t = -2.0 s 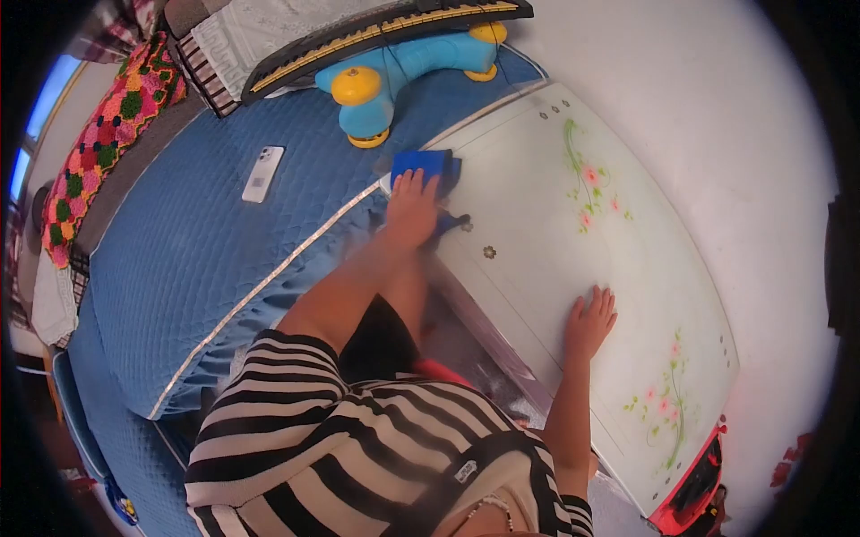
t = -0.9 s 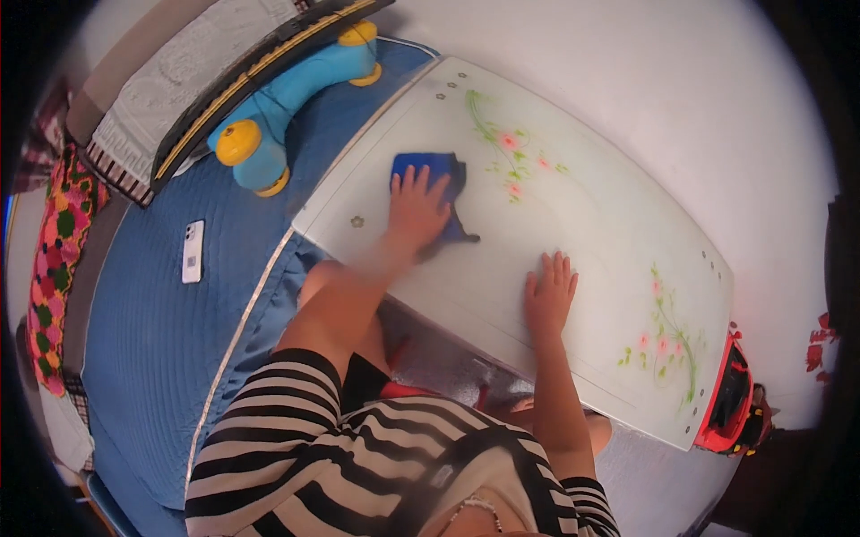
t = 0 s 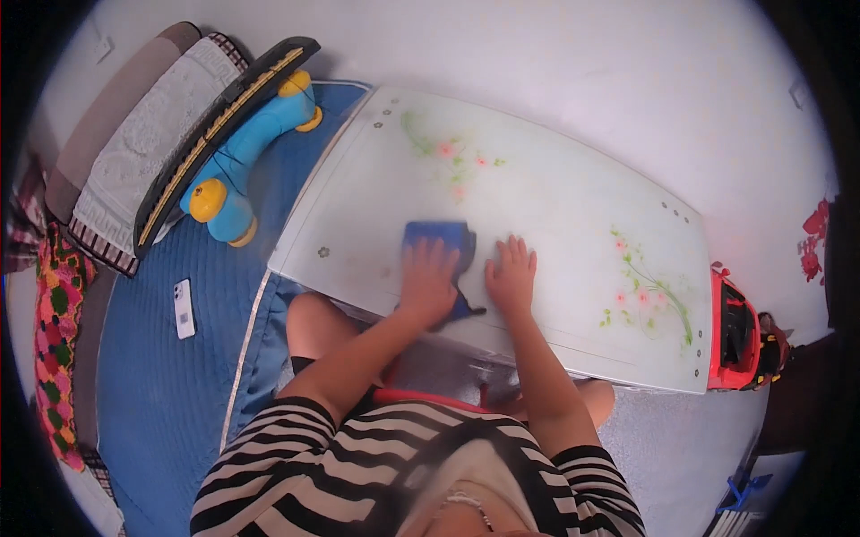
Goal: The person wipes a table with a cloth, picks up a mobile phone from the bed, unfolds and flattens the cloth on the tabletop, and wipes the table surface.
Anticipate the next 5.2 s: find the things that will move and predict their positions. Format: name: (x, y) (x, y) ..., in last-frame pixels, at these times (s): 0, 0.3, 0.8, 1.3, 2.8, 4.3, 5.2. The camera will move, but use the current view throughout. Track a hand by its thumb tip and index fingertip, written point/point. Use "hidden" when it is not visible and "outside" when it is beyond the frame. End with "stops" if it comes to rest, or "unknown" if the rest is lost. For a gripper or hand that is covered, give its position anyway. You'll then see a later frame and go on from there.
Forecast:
blue and gray cleaning cloth: (442, 259) (454, 274) (471, 221) (479, 202) (518, 200) (555, 254) (560, 267)
left hand: (449, 282)/(453, 249) (452, 291)/(446, 256) (461, 233)/(467, 207) (468, 209)/(473, 188) (400, 241)/(390, 216) (400, 237)/(389, 214) (402, 234)/(392, 212)
right hand: (493, 265)/(504, 242) (454, 276)/(450, 251) (464, 222)/(463, 203) (474, 199)/(476, 186) (490, 191)/(517, 176) (528, 245)/(554, 226) (536, 262)/(558, 242)

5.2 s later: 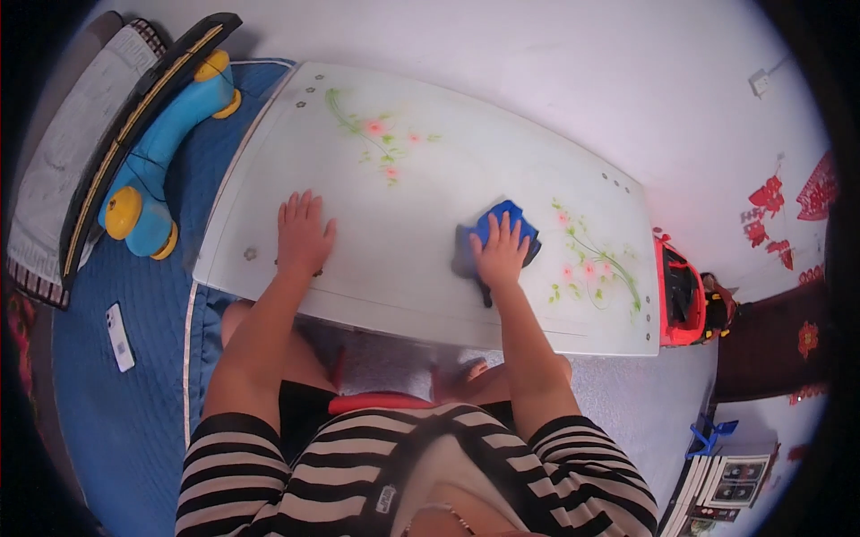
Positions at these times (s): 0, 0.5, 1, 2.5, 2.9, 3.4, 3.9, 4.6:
blue and gray cleaning cloth: (499, 242) (500, 302) (527, 249) (522, 306) (554, 273) (576, 249) (534, 270) (432, 223)
right hand: (473, 238)/(495, 216) (466, 305)/(496, 278) (500, 235)/(527, 221) (497, 296)/(530, 280) (534, 255)/(562, 248) (564, 227)/(585, 227) (512, 259)/(536, 244) (396, 228)/(417, 196)

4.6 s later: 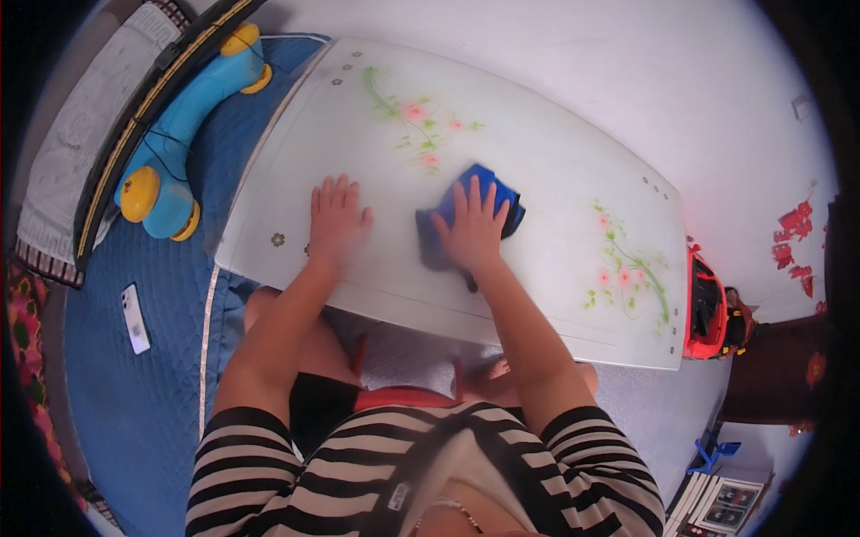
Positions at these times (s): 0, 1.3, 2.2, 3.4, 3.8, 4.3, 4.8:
blue and gray cleaning cloth: (473, 215) (519, 252) (417, 223) (458, 202) (464, 275) (463, 193) (450, 148)
right hand: (436, 217)/(459, 185) (507, 270)/(502, 242) (398, 250)/(387, 212) (425, 212)/(442, 175) (431, 292)/(446, 250) (430, 200)/(448, 165) (417, 152)/(437, 124)

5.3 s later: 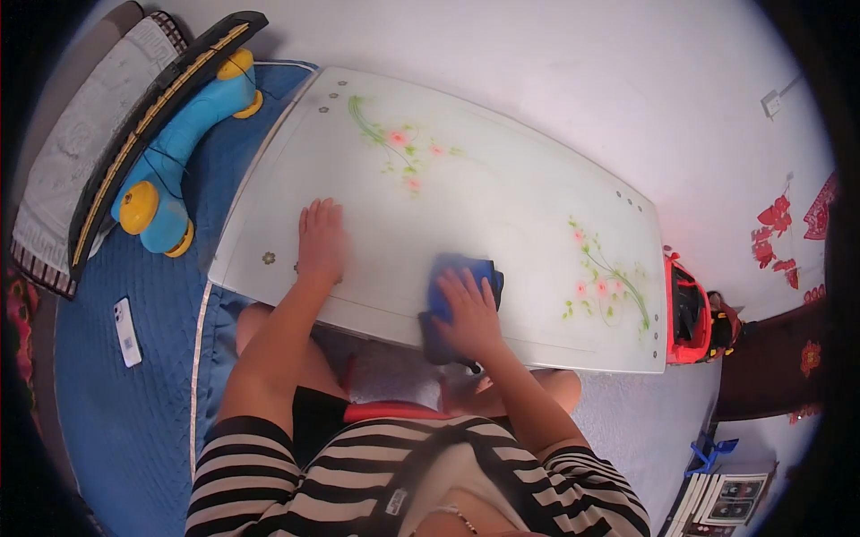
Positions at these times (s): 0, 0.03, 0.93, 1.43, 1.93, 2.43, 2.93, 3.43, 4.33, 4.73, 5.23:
blue and gray cleaning cloth: (462, 298) (465, 297) (494, 209) (497, 312) (520, 254) (521, 219) (477, 303) (472, 233) (446, 282) (434, 263) (421, 176)
right hand: (435, 315)/(441, 275) (438, 314)/(445, 275) (471, 203)/(494, 184) (469, 321)/(492, 286) (491, 248)/(518, 224) (496, 210)/(520, 194) (447, 317)/(464, 278) (440, 237)/(462, 205) (417, 302)/(427, 258) (401, 277)/(417, 234) (388, 178)/(408, 150)

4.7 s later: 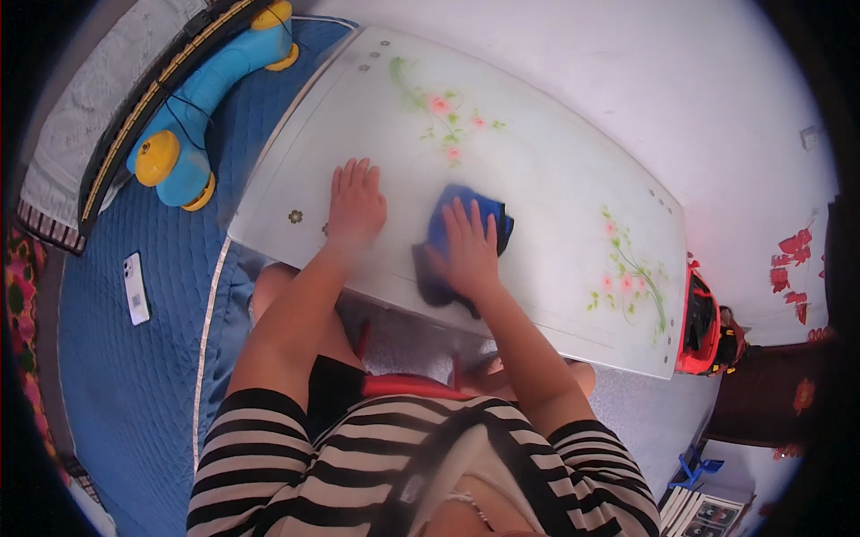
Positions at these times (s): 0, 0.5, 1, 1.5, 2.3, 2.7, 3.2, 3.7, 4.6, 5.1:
blue and gray cleaning cloth: (464, 238) (456, 146) (439, 224) (449, 223) stops
left hand: (373, 194)/(372, 168) (373, 196)/(373, 171) (376, 192)/(375, 168) (385, 189)/(386, 170) (154, 280)/(128, 287) (148, 277)/(126, 284) (142, 272)/(143, 270) (154, 272)/(135, 280) (153, 282)/(125, 274) (138, 280)/(114, 268)
right hand: (429, 248)/(450, 206) (422, 145)/(445, 119) (408, 241)/(419, 199) (430, 233)/(439, 195) (433, 225)/(438, 191) unknown

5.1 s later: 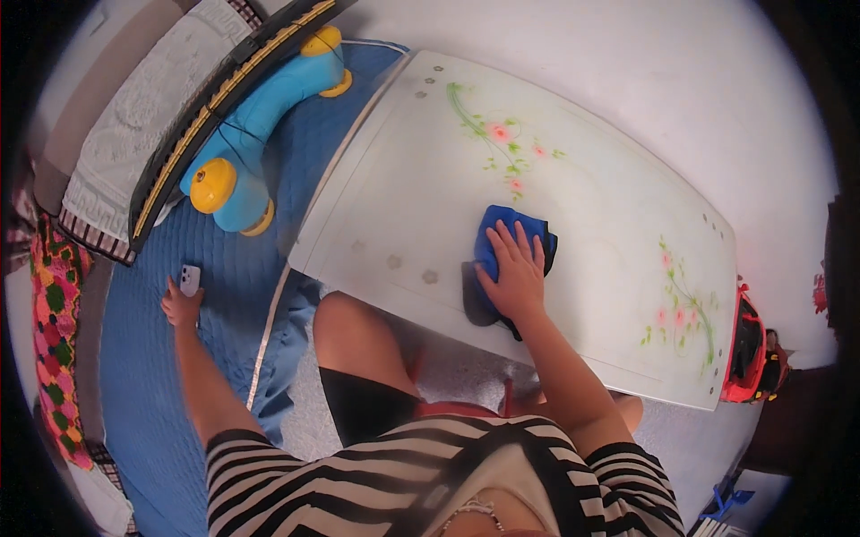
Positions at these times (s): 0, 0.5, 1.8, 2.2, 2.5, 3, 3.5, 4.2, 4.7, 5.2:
blue and gray cleaning cloth: (511, 255) (507, 271) (504, 249) (549, 308) (586, 243) (592, 233) (627, 335) (485, 287) (619, 314) (660, 317)
left hand: (192, 292)/(168, 278) (430, 231)/(434, 205) (435, 223)/(432, 200) (432, 223)/(430, 200) (426, 222)/(426, 198) (426, 223)/(427, 199) (429, 214)/(429, 191) (424, 212)/(425, 190) (415, 210)/(416, 187) (414, 215)/(416, 192)
right hand: (482, 268)/(492, 230) (482, 285)/(492, 248) (469, 260)/(484, 223) (521, 319)/(536, 282) (559, 238)/(578, 212) (568, 224)/(592, 204) (601, 335)/(625, 310) (439, 317)/(456, 268) (597, 310)/(619, 288) (646, 294)/(669, 292)

